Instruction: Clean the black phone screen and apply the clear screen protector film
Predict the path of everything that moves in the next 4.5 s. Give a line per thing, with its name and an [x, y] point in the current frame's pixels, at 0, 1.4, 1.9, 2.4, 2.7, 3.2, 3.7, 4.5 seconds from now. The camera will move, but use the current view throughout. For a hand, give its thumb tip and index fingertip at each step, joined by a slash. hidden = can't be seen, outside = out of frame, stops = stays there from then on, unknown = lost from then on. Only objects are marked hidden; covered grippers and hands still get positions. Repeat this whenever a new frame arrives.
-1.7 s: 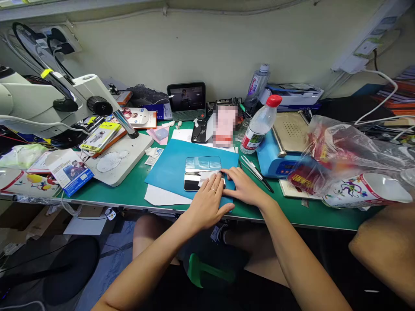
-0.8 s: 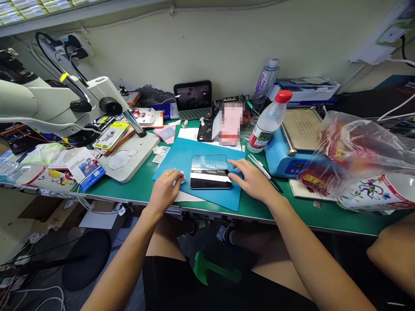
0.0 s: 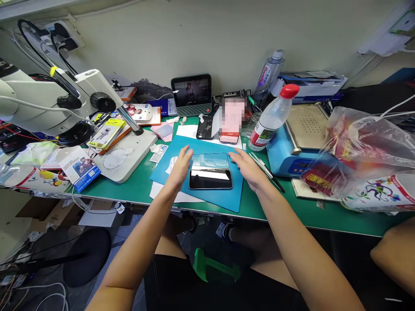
clear screen protector film: [210, 161] [211, 172] [212, 174] [211, 175] stops
left hand: [190, 149]/[191, 145] [195, 168]/[199, 164] [204, 186]/[204, 164] [202, 187]/[203, 165] stops
right hand: [229, 153]/[229, 147] [233, 165]/[226, 162] [231, 184]/[225, 164] [230, 185]/[224, 166] stops

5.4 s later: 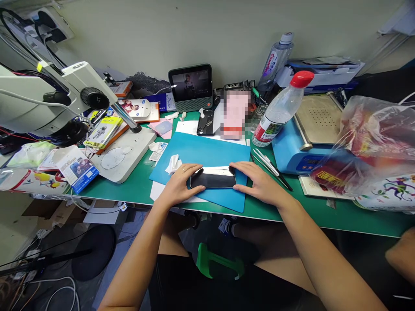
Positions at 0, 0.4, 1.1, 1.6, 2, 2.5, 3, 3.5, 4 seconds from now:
white cleaning wipe: [174, 164] [174, 164] [174, 164] [174, 164] [177, 165] [176, 171] [185, 178] [188, 176] [206, 175]
left hand: [204, 184]/[204, 166] [204, 184]/[204, 167] [204, 185]/[204, 167] [186, 172]/[189, 166] [176, 170]/[179, 165] [178, 172]/[180, 165] [187, 179]/[190, 181] [186, 181]/[194, 178] [224, 204]/[218, 178]

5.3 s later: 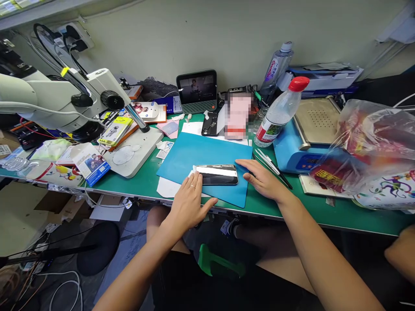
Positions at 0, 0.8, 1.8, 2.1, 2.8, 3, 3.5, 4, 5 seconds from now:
white cleaning wipe: [193, 171] [218, 168] [201, 165] [202, 176] [206, 171] [206, 168] [200, 174] [199, 171] [208, 171]
left hand: [216, 198]/[202, 174] [238, 205]/[228, 171] [225, 193]/[212, 166] [211, 185]/[213, 174] [207, 169]/[205, 169] [208, 165]/[206, 158] [202, 172]/[199, 165] [201, 170]/[198, 162] [209, 171]/[205, 163]
right hand: [243, 176]/[233, 162] [246, 171]/[234, 161] [248, 171]/[234, 163] [248, 170]/[234, 163] [247, 170]/[233, 163] [248, 170]/[233, 163] [247, 171]/[233, 164] [248, 170]/[234, 164] [235, 183]/[231, 163]

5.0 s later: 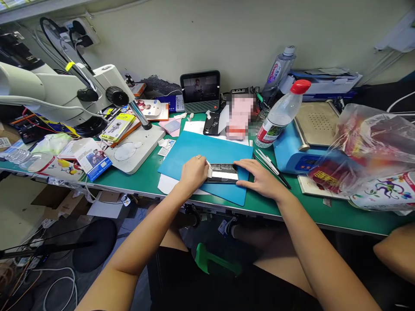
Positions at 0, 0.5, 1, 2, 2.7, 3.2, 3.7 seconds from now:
white cleaning wipe: [209, 169] [214, 169] [210, 171] [203, 182] [219, 182] [218, 177] [223, 180]
left hand: [210, 169]/[206, 162] [214, 168]/[211, 160] [212, 169]/[209, 161] [203, 178]/[202, 185] [222, 179]/[219, 170] stops

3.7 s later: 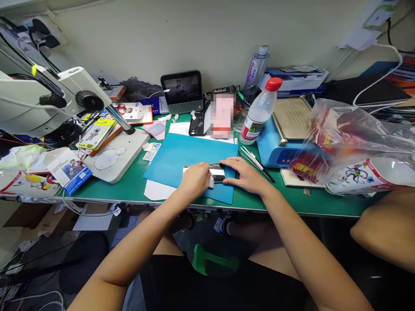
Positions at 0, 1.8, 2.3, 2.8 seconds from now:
right hand: [222, 181]/[218, 162] [222, 180]/[219, 154] stops

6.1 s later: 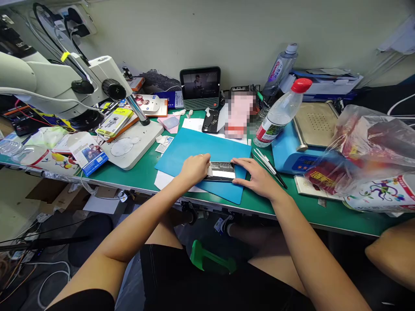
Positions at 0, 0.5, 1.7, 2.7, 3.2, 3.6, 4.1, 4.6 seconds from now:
white cleaning wipe: [209, 168] [180, 159] [180, 152] stops
left hand: [211, 169]/[208, 161] [182, 157]/[180, 154] [203, 183]/[200, 161] [202, 177]/[201, 160] [203, 181]/[202, 160] [202, 178]/[201, 159] stops
right hand: [232, 180]/[230, 160] [232, 180]/[230, 160] [197, 166]/[195, 163] [187, 172]/[195, 165] [188, 172]/[196, 164] [190, 171]/[195, 164] [189, 172]/[195, 165] [227, 179]/[221, 162]

